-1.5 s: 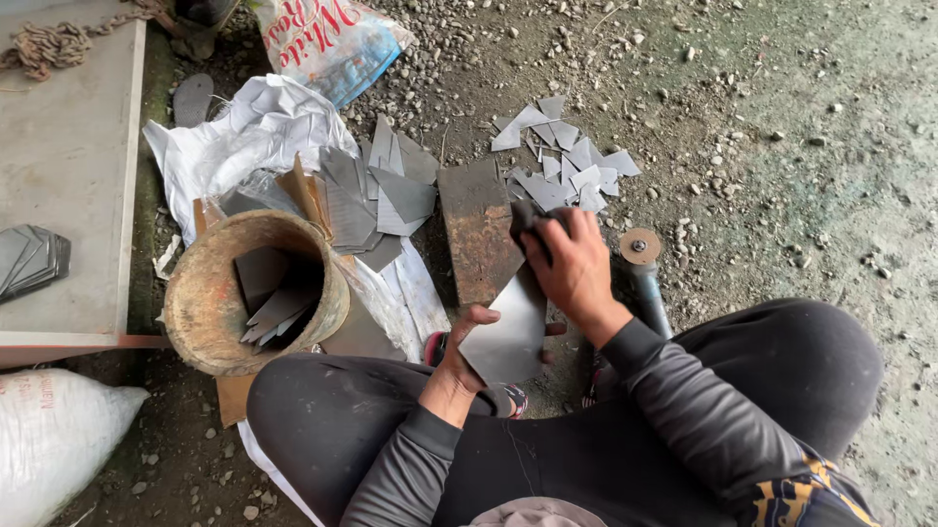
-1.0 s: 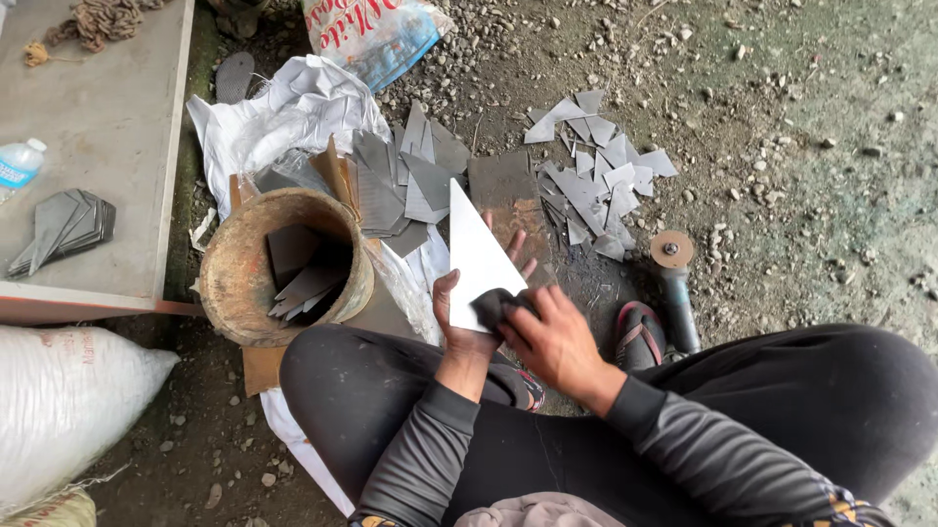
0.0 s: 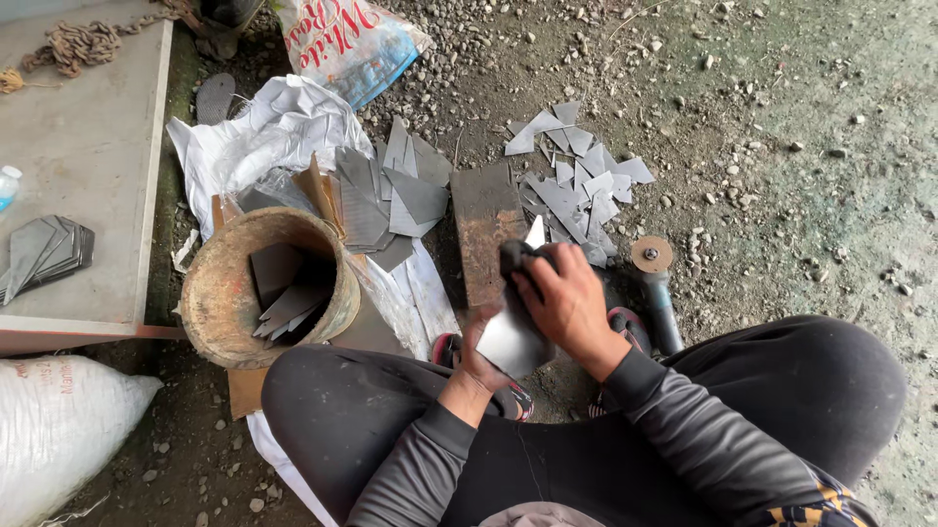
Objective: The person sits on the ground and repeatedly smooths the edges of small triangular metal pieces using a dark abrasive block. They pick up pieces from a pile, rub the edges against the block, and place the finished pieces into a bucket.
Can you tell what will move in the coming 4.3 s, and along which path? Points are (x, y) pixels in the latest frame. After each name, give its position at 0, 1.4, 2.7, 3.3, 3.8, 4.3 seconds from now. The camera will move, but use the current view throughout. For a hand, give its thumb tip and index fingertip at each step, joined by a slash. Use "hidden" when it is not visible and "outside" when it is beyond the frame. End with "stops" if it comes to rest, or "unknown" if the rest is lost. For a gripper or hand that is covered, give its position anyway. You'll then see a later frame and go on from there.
dark abrasive cloth pad: (517, 259) (502, 266) (498, 276) (504, 278) (614, 191) (606, 195)
kite-shaped metal piece: (516, 322) (490, 281) (488, 272) (500, 279) (514, 299) (526, 319)
left hand: (494, 299)/(531, 289) (457, 278)/(510, 258) (432, 288)/(496, 263) (458, 284)/(503, 267) (471, 293)/(530, 271) (489, 312)/(548, 300)
right hand: (518, 280)/(529, 267) (506, 291)/(510, 274) (503, 299)/(510, 280) (507, 301)/(510, 279) (602, 198)/(617, 197) (603, 206)/(613, 202)

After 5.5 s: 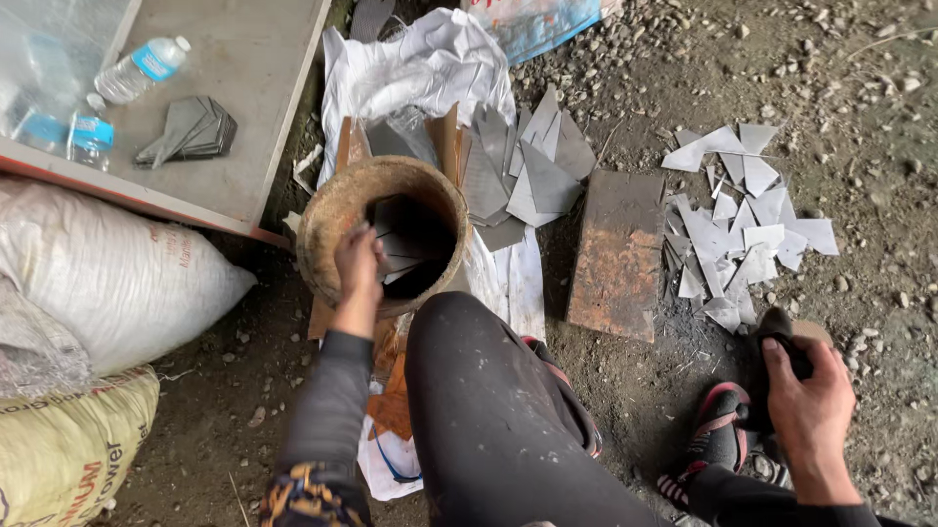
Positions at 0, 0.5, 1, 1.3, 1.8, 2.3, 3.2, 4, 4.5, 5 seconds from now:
dark abrasive cloth pad: (777, 344) (747, 335) (717, 342) (707, 338) (699, 332) (691, 322) (677, 322) (703, 315) (603, 356) (612, 354)
kite-shaped metal piece: (523, 202) (523, 202) (523, 202) (523, 202) (528, 213) (516, 199) (610, 293) (609, 304) (622, 294) (627, 299)
left hand: (369, 236)/(369, 235) (388, 214)/(385, 212) (405, 238)/(382, 230) (512, 168)/(500, 169) (546, 189)/(506, 185) (529, 176)/(506, 174) (618, 257)/(620, 259) (563, 273)/(632, 258) (575, 289)/(669, 298) (574, 301)/(666, 295)
right hand: (770, 346)/(789, 347) (741, 337)/(762, 335) (714, 333)/(730, 329) (701, 338)/(716, 332) (694, 334)/(706, 332) (686, 327)/(700, 323) (677, 332)/(700, 295) (698, 320)/(724, 297) (596, 381)/(605, 358) (608, 378)/(622, 355)

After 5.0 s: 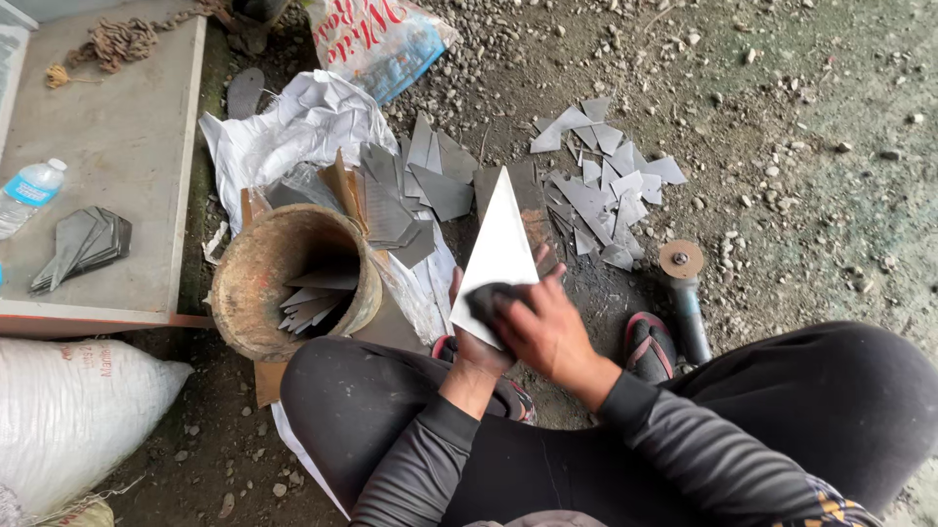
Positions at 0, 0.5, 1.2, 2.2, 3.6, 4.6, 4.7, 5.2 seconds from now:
dark abrasive cloth pad: (494, 305) (503, 300) (516, 288) (533, 269) (566, 291) (498, 301) (521, 273) (493, 304)
kite-shaped metal piece: (497, 261) (493, 264) (536, 268) (525, 301) (499, 282) (519, 284) (524, 309) (522, 287)
left hand: (451, 273)/(522, 247) (438, 269)/(517, 238) (494, 278)/(551, 268) (488, 285)/(544, 275) (456, 275)/(516, 251) (487, 276)/(542, 268) (500, 279)/(550, 276) (492, 282)/(540, 270)
right hand: (499, 326)/(500, 302) (510, 325)/(514, 301) (512, 307)/(522, 290) (530, 288)/(538, 266) (581, 247)/(565, 254) (503, 320)/(510, 296) (513, 290)/(523, 271) (500, 323)/(504, 304)

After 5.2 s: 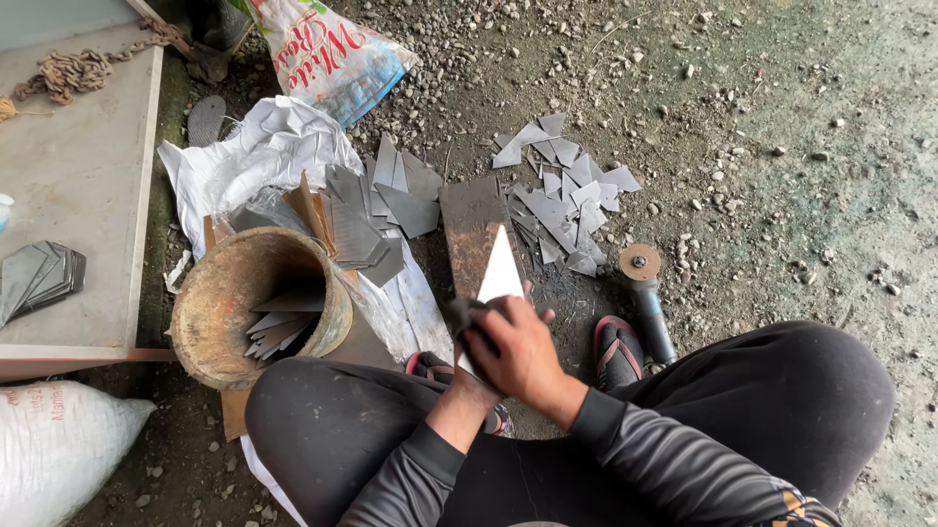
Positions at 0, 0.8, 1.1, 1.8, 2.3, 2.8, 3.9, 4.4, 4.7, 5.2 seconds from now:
dark abrasive cloth pad: (467, 318) (484, 300) (533, 245) (576, 224) (478, 320) (502, 293) (572, 266) (511, 324) (479, 321) (500, 287)
kite-shaped metal piece: (495, 300) (499, 322) (517, 355) (475, 318) (461, 298) (455, 302) (481, 329) (514, 301) (490, 295) (491, 323)
left hand: (466, 296)/(513, 282) (469, 301)/(519, 285) (506, 322)/(548, 321) (444, 302)/(499, 260) (438, 308)/(472, 249) (419, 295)/(467, 246) (445, 313)/(517, 272) (490, 298)/(497, 286) (458, 294)/(510, 297) (471, 304)/(508, 293)
right hand: (475, 337)/(478, 317) (481, 319)/(488, 301) (530, 251)/(543, 241) (573, 233)/(585, 230) (483, 341)/(485, 316) (501, 315)/(504, 293) (587, 228)/(581, 235) (527, 281)/(520, 282) (479, 330)/(488, 310) (496, 296)/(507, 284)

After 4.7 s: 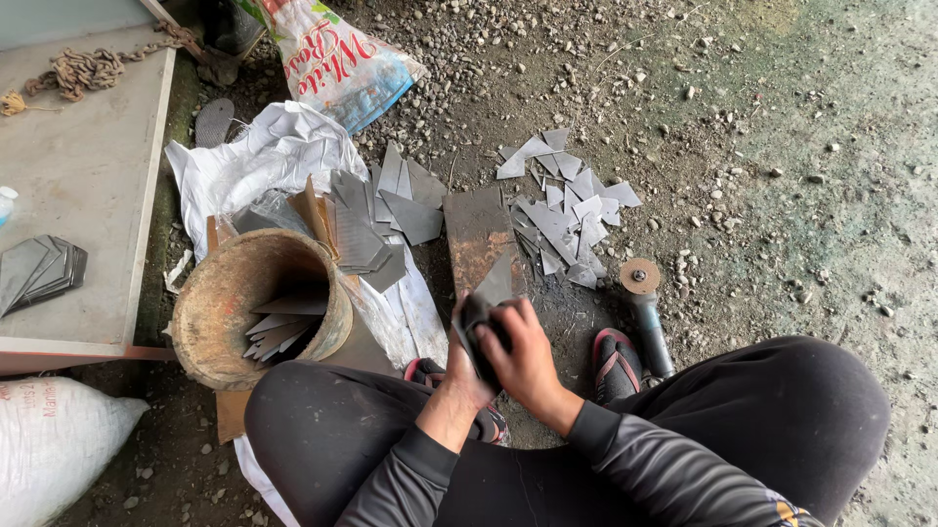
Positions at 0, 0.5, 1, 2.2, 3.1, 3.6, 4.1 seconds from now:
dark abrasive cloth pad: (481, 325) (502, 291) (519, 250) (589, 260) (549, 283) (543, 295) (547, 291)
kite-shaped metal piece: (491, 300) (491, 328) (499, 324) (288, 288) (276, 318) stops
left hand: (460, 297)/(511, 302) (472, 307)/(510, 298) (465, 302)/(513, 287) (239, 259)/(303, 235) (269, 244)/(235, 235) (419, 247)/(414, 251) (406, 231)/(407, 237)
right hand: (481, 334)/(490, 314) (498, 301)/(509, 289) (512, 261)/(525, 253) (591, 234)/(593, 238) (547, 265)/(546, 262) (562, 259)/(548, 260) (575, 254)/(556, 251)

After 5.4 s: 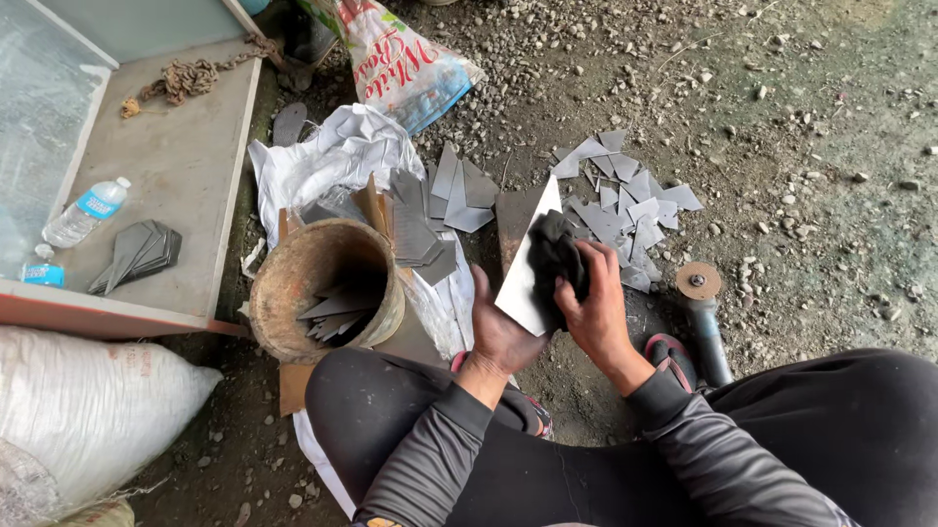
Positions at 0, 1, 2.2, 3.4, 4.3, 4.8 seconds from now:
dark abrasive cloth pad: (554, 261) (513, 314) (523, 298) (531, 314) (652, 226) (565, 286)
kite-shaped metal piece: (531, 271) (541, 271) (523, 264) (534, 281) (539, 296) (508, 269)
left hand: (478, 265)/(543, 247) (497, 283)/(562, 271) (493, 288)/(541, 256) (509, 285)/(553, 282) (533, 295)/(546, 286) (483, 274)/(528, 260)
right hand: (560, 284)/(577, 245) (529, 345)/(520, 307) (543, 333)/(535, 299) (545, 340)/(541, 302) (663, 223)/(666, 204) (573, 294)/(573, 266)

